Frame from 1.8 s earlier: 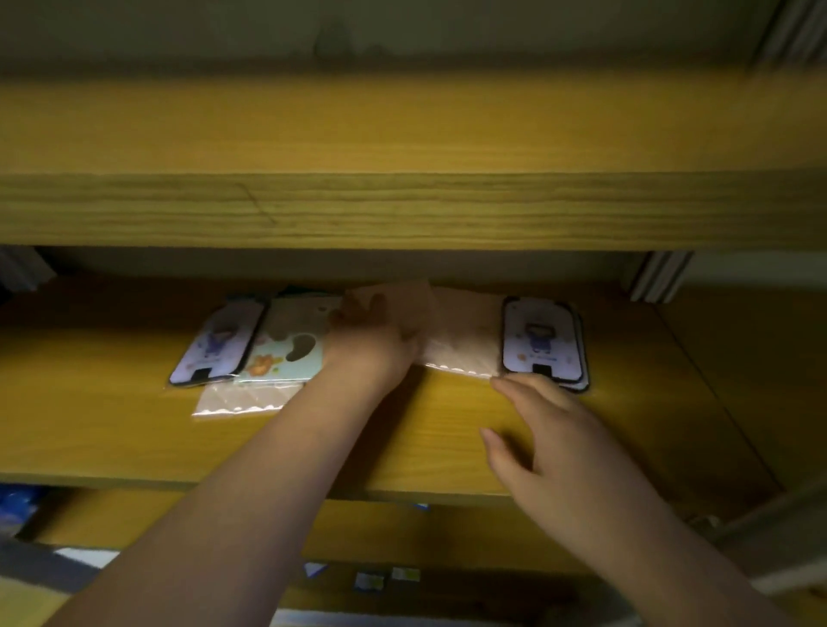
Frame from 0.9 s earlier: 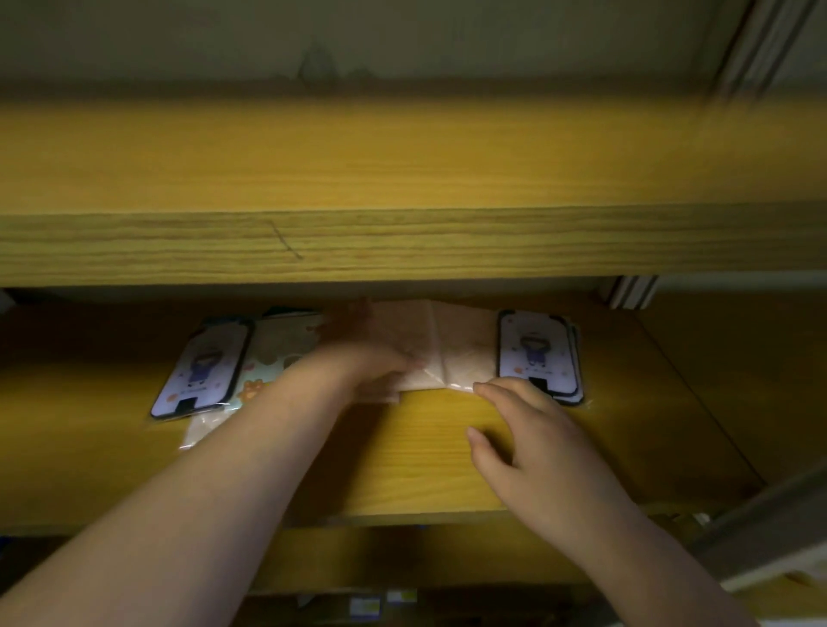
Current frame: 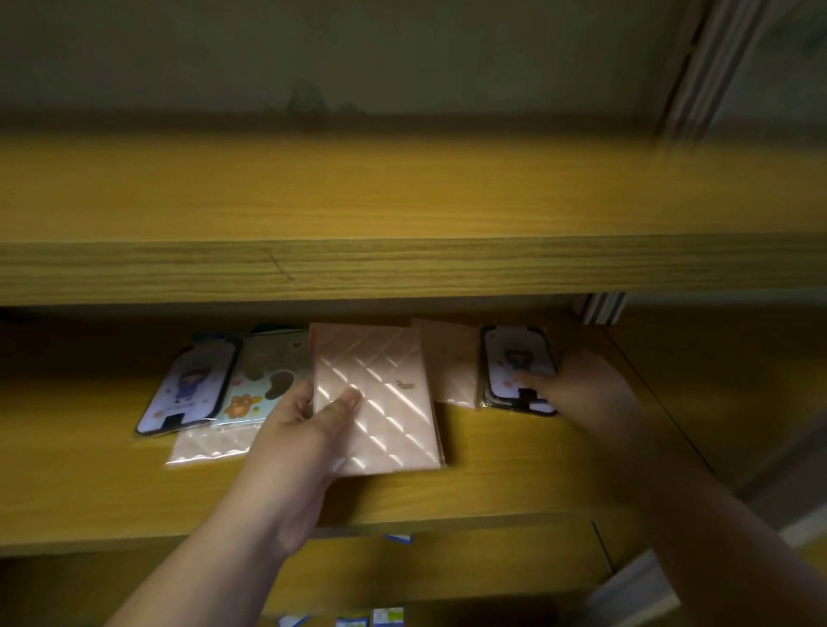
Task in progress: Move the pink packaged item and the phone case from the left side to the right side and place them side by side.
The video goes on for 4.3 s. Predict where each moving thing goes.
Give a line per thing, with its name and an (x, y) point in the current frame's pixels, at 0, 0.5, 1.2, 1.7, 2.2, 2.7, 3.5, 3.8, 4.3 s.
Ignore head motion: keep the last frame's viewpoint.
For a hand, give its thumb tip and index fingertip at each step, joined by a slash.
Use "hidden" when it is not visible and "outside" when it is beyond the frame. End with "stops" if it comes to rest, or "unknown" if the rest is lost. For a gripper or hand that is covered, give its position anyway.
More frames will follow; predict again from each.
pink quilted packaged item: (375, 398) (399, 422) outside outside outside outside outside outside outside
purple cartoon phone case: (519, 368) (558, 392) outside hidden outside outside outside stops
left hand: (359, 394)/(357, 383) (380, 417)/(385, 399) outside/(739, 623) outside outside outside outside outside outside
right hand: (513, 373)/(535, 375) (579, 384)/(572, 392) outside unknown

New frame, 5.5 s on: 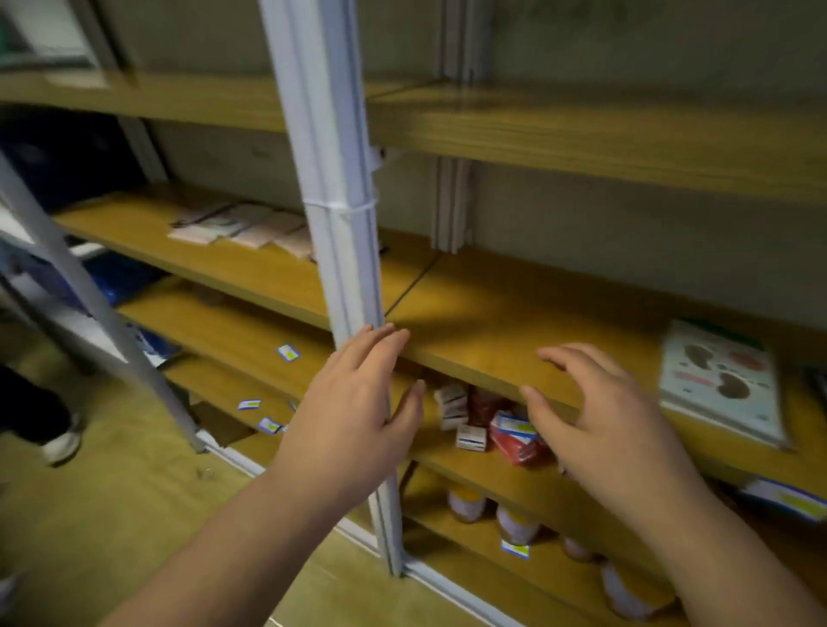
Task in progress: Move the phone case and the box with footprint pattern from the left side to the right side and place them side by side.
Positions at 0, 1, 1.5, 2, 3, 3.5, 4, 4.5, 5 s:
purple cartoon phone case: (202, 213) (202, 213) (202, 213) (205, 207) (164, 198) (159, 201) (155, 196) (179, 202) (190, 227)
green box with footprint pattern: (235, 219) (235, 219) (235, 219) (235, 219) (232, 221) (229, 224) (225, 218) (228, 212) (241, 243)
left hand: (424, 379)/(407, 320) (167, 251)/(161, 219) (179, 222)/(183, 211) (207, 212)/(199, 210) (152, 197)/(156, 195) (145, 199)/(154, 199) (142, 193)/(150, 193) (169, 198)/(175, 196) (183, 224)/(190, 219)
right hand: (525, 384)/(531, 341) (203, 267)/(217, 252) (210, 243)/(224, 232) (197, 238)/(213, 228) (204, 227)/(267, 204) (205, 229)/(257, 209) (194, 232)/(250, 199) (234, 208)/(238, 206) (254, 244)/(253, 240)

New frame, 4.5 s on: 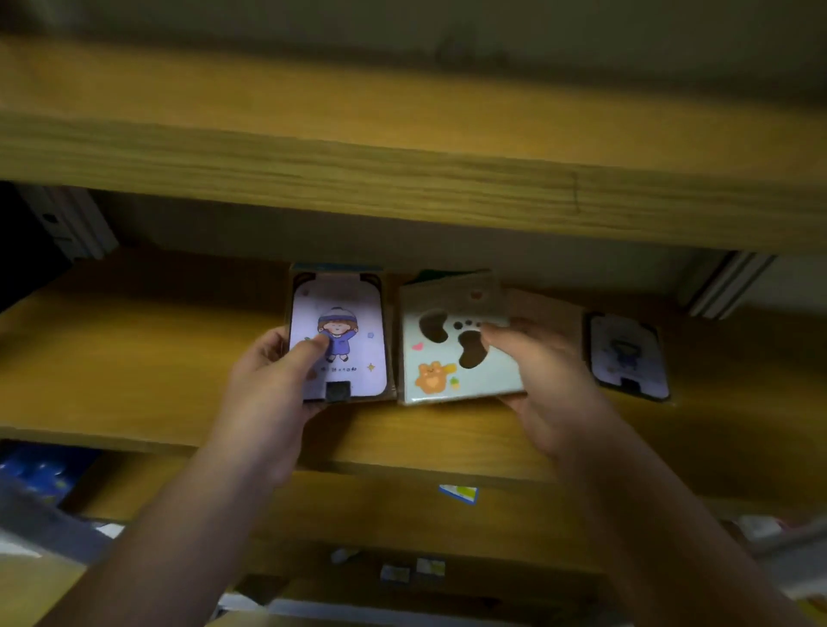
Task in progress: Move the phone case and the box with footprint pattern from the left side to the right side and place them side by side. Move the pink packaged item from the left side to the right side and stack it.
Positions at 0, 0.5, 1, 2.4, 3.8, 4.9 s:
purple cartoon phone case: (339, 336) (563, 438) outside outside outside hidden
green box with footprint pattern: (459, 339) (776, 469) outside outside outside hidden
left hand: (323, 336)/(318, 325) (547, 435)/(548, 416) outside outside outside outside
right hand: (477, 331)/(483, 327) outside outside outside outside outside

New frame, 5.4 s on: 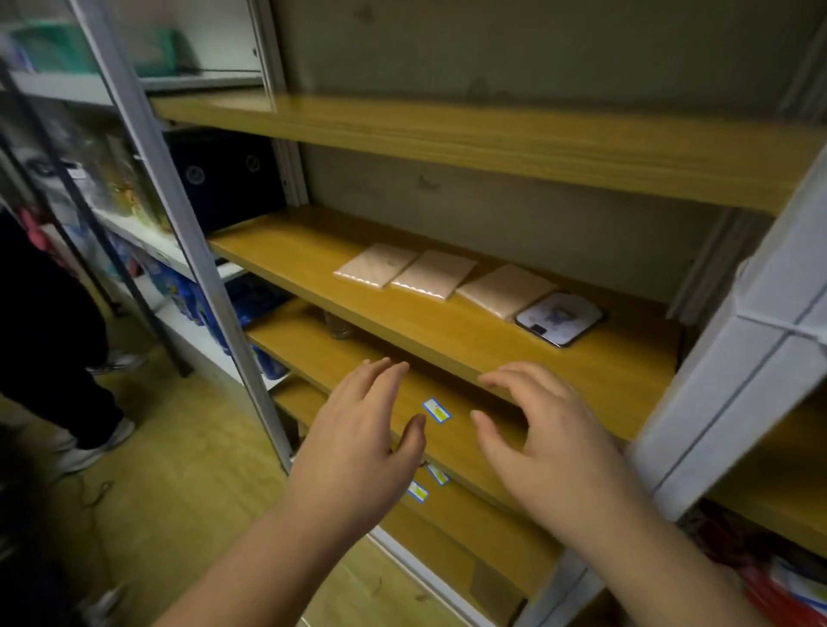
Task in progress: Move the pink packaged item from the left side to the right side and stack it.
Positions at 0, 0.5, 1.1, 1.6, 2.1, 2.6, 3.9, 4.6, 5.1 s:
pink quilted packaged item: (376, 264) (376, 264) (373, 256) (351, 260) (347, 254) (350, 250) (533, 501) outside outside
pink quilted packaged item: (433, 274) (433, 274) (433, 274) (433, 274) (424, 268) (419, 281) outside hidden hidden
left hand: (428, 407)/(409, 342) (380, 292)/(368, 254) (383, 274)/(361, 238) (349, 268)/(335, 228) (339, 260)/(338, 242) (346, 261)/(341, 238) (507, 509)/(524, 464) outside outside
right hand: (474, 414)/(470, 377) (408, 310)/(412, 292) (395, 293)/(407, 279) (415, 290)/(453, 292) (387, 274)/(454, 263) (400, 281)/(448, 271) outside unknown

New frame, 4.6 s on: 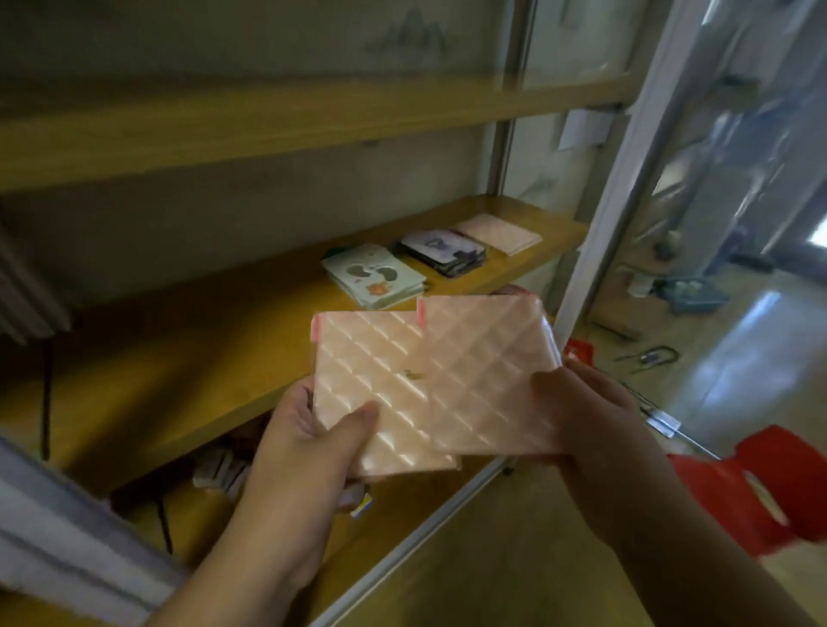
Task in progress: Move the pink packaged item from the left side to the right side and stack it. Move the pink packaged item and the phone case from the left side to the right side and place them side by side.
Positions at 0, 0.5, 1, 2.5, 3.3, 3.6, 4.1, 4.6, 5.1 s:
pink quilted packaged item: (381, 392) (442, 262) (501, 217) hidden hidden hidden hidden hidden hidden
pink quilted packaged item: (491, 375) (533, 257) (589, 213) (507, 223) (500, 228) stops
left hand: (375, 405)/(358, 374) (438, 269)/(423, 250) (505, 219)/(482, 206) (507, 234)/(485, 208) (386, 356)/(336, 316) (151, 614)/(27, 561) outside unknown
right hand: (529, 374)/(506, 371) (558, 262)/(545, 250) (610, 213)/(599, 211) (534, 213)/(525, 205) (448, 295)/(426, 269) (291, 447)/(258, 403) outside outside outside

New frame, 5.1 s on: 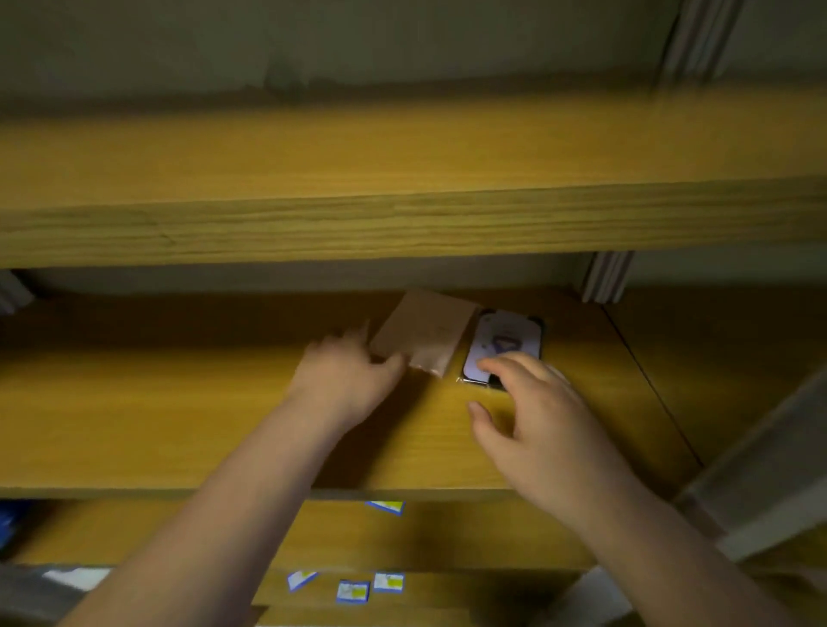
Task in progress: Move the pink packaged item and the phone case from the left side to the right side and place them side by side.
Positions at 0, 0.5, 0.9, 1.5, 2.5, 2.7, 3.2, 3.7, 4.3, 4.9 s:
pink quilted packaged item: (424, 330) (427, 331) (396, 342) (351, 361) (449, 422) (527, 487) outside outside outside outside
purple cartoon phone case: (504, 346) (504, 346) (504, 346) (487, 347) (626, 456) (775, 597) outside outside outside outside
left hand: (405, 349)/(366, 317) (460, 359)/(418, 306) (404, 356)/(376, 306) (342, 354)/(333, 334) (443, 435)/(428, 396) (530, 513)/(515, 464) outside outside outside outside
right hand: (470, 401)/(472, 357) (465, 425)/(483, 372) (487, 410)/(538, 383) (446, 383)/(532, 325) (670, 486)/(650, 458) outside outside unknown

